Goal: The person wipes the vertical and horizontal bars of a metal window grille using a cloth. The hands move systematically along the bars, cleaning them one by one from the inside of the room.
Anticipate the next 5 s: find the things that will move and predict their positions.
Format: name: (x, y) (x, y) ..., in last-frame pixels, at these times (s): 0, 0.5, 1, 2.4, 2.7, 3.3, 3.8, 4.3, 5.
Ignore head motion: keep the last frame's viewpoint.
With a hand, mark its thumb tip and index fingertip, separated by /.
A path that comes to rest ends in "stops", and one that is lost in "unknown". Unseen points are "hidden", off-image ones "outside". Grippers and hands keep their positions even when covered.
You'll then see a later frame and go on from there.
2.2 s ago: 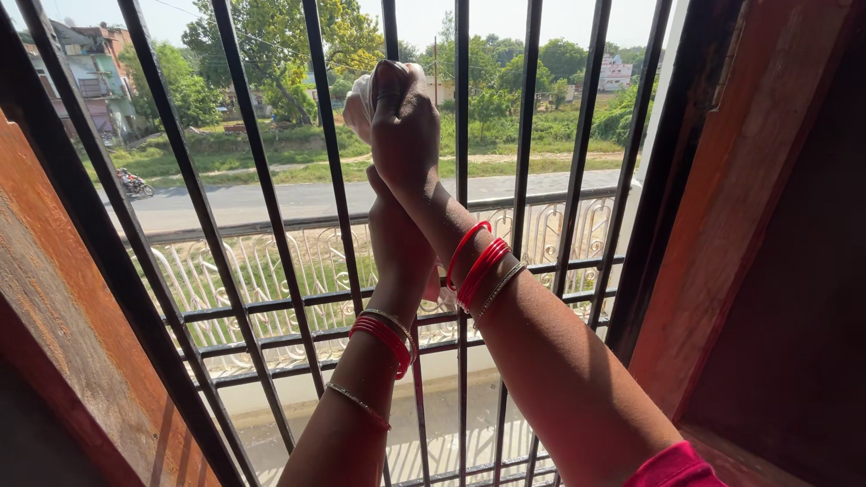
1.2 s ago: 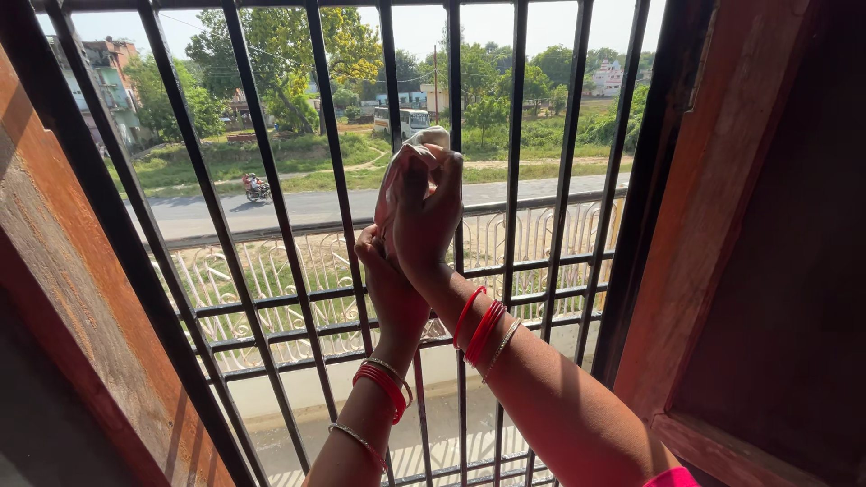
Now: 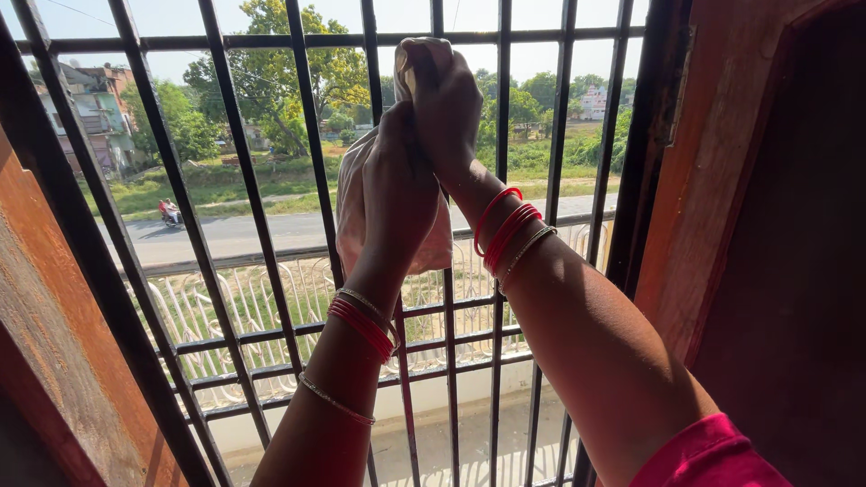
off-white cleaning cloth: (368, 189) (371, 240) (379, 284) (409, 208) (409, 186) (410, 253) (412, 280) (407, 231) (395, 162)
left hand: (415, 137)/(413, 106) (416, 204)/(417, 179) (418, 277)/(418, 251) (403, 184)/(369, 133) (404, 154)/(370, 99) (403, 230)/(379, 184) (415, 290)/(389, 252) (417, 212)/(382, 161) (405, 114)/(368, 50)
right hand: (416, 50)/(425, 59) (432, 120)/(430, 123) (433, 202)/(429, 204) (394, 123)/(438, 59) (410, 101)/(442, 40) (422, 191)/(442, 130) (423, 263)/(448, 210) (410, 166)/(441, 107) (411, 73)/outside

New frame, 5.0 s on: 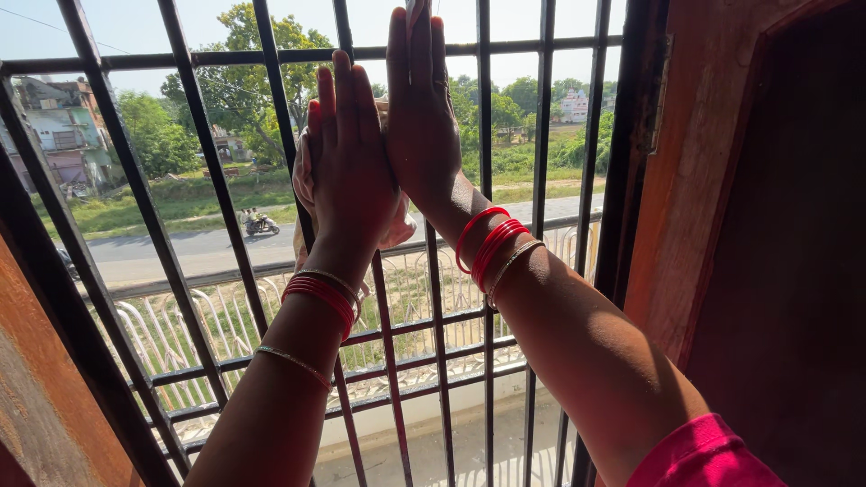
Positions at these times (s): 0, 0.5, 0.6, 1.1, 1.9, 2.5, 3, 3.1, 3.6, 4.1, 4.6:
off-white cleaning cloth: (382, 176) (388, 193) (392, 202) (401, 266) (413, 287) (431, 283) (445, 282) (446, 284) (427, 295) (426, 274) (408, 200)
left hand: (390, 128)/(350, 68) (395, 149)/(351, 93) (397, 163)/(352, 107) (415, 262)/(369, 214) (411, 305)/(399, 288) (457, 282)/(460, 264) (458, 275)/(455, 254) (458, 275)/(454, 248) (497, 279)/(474, 236) (493, 242)/(472, 199) (493, 136)/(467, 87)
right hand: (395, 88)/(406, 18) (398, 105)/(406, 38) (395, 115)/(407, 53) (409, 222)/(419, 168) (427, 270)/(458, 224) (486, 237)/(549, 209) (523, 242)/(543, 216) (530, 241)/(549, 218) (528, 245)/(539, 248) (504, 217)/(535, 174) (499, 117)/(546, 62)

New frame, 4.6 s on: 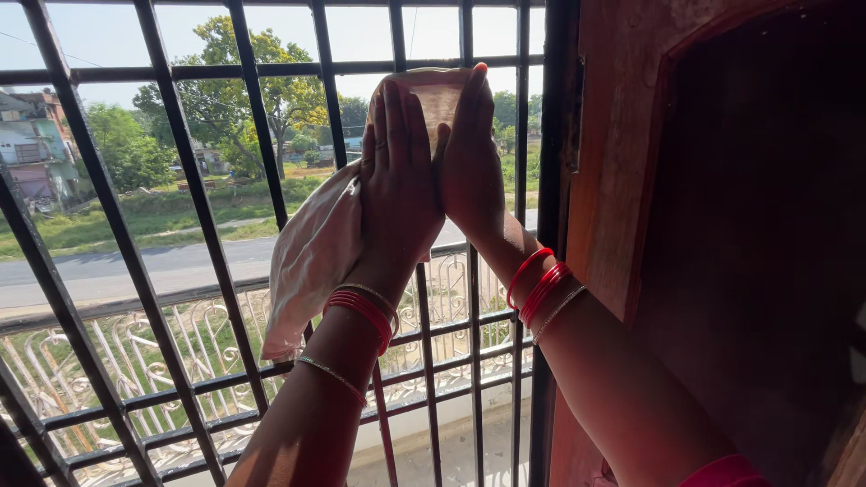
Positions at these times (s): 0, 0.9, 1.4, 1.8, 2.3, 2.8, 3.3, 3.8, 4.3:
off-white cleaning cloth: (352, 210) (340, 224) (352, 286) (370, 346) (369, 365) (359, 378) (348, 395) (342, 400) (362, 393)
left hand: (435, 144)/(404, 94) (412, 153)/(391, 101) (413, 222)/(393, 181) (432, 290)/(412, 255) (435, 317)/(416, 286) (422, 340)/(410, 302) (422, 358)/(413, 322) (422, 363)/(413, 324) (430, 358)/(416, 325)
right hand: (445, 125)/(486, 70) (427, 132)/(478, 77) (433, 200)/(471, 155) (448, 267)/(482, 228) (449, 300)/(481, 265) (436, 313)/(471, 277) (433, 333)/(463, 295) (439, 343)/(459, 309) (447, 360)/(455, 327)

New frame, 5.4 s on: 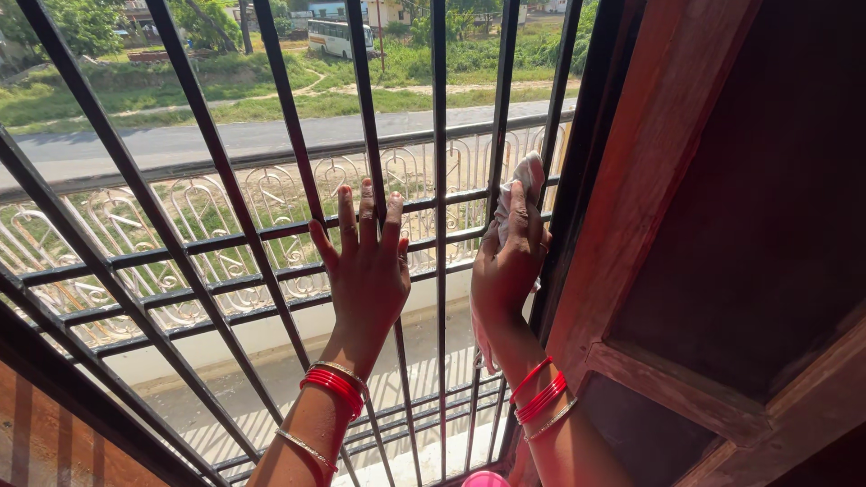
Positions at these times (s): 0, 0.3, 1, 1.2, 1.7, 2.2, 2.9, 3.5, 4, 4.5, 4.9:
off-white cleaning cloth: (507, 250) (465, 235) (494, 262) (506, 249) (531, 152) (502, 252) (461, 268) (458, 286) (458, 310) (473, 303) (459, 313)
right hand: (497, 231)/(517, 184) (457, 244)/(461, 203) (491, 241)/(502, 195) (511, 228)/(523, 178) (530, 89)/(541, 16) (521, 209)/(528, 166) (468, 223)/(469, 193) (451, 227)/(479, 184) (462, 247)/(458, 197) (466, 251)/(464, 189) (458, 247)/(461, 187)

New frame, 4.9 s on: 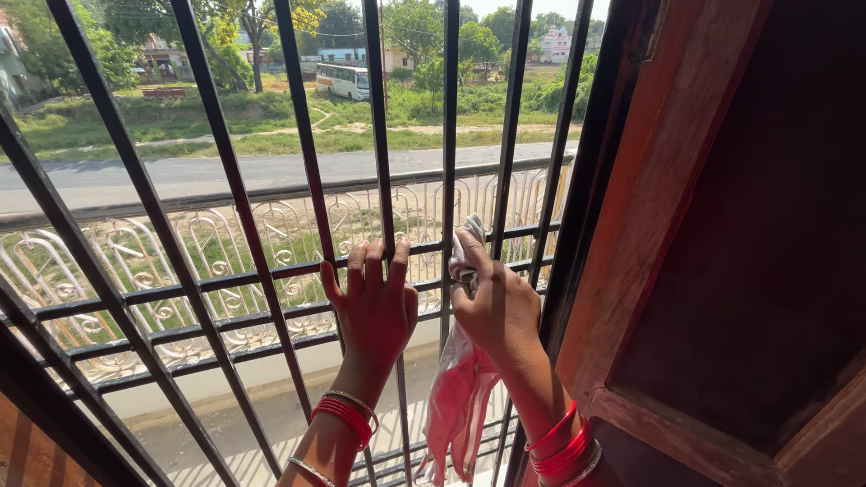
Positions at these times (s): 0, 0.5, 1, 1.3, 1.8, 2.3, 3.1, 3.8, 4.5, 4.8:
off-white cleaning cloth: (463, 352) (476, 351) (474, 346) (491, 315) (510, 335) (501, 338) (495, 335) (433, 354) (426, 359) (414, 358)
left hand: (401, 282)/(400, 243) (400, 282)/(401, 243) (399, 283)/(399, 243) (396, 283)/(397, 244) (396, 285)/(397, 246) (396, 284)/(397, 246) (398, 286)/(398, 245) (402, 284)/(400, 245) (406, 285)/(399, 237) (384, 289)/(370, 243)
right hand: (463, 286)/(466, 229) (474, 286)/(475, 226) (474, 287)/(478, 238) (511, 262)/(523, 222) (518, 269)/(517, 217) (517, 273)/(522, 218) (509, 279)/(515, 223) (438, 300)/(436, 237) (417, 293)/(423, 231) (405, 304)/(404, 235)

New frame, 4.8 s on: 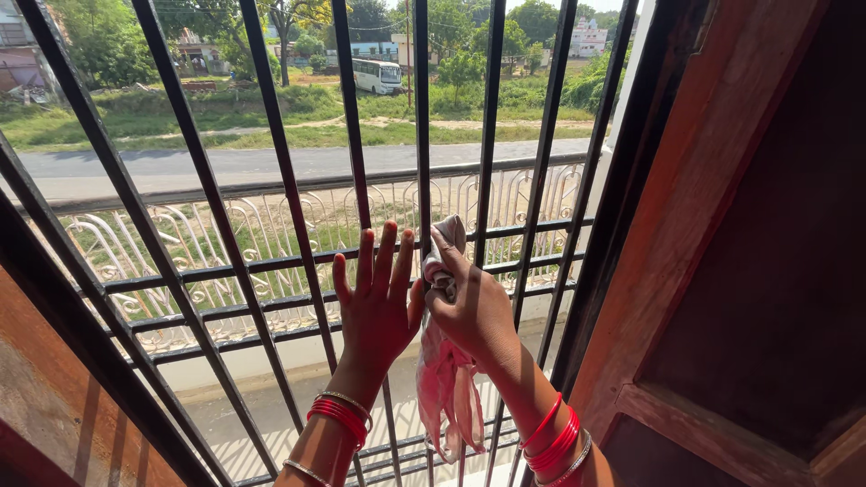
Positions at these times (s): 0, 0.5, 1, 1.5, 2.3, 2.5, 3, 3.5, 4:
off-white cleaning cloth: (444, 345) (446, 349) (443, 349) (440, 350) (450, 351) (440, 353) (406, 359) (400, 356) (386, 354)
left hand: (416, 277)/(404, 231) (382, 281)/(385, 235) (381, 282)/(383, 238) (380, 284)/(382, 241) (379, 283)/(381, 241) (379, 283)/(382, 241) (385, 280)/(360, 233) (390, 281)/(361, 235) (381, 275)/(360, 232)
right hand: (436, 292)/(436, 224) (436, 296)/(444, 225) (437, 299)/(443, 228) (437, 299)/(443, 230) (452, 293)/(460, 224) (433, 307)/(446, 234) (388, 293)/(406, 240) (390, 296)/(399, 230) (389, 305)/(386, 235)

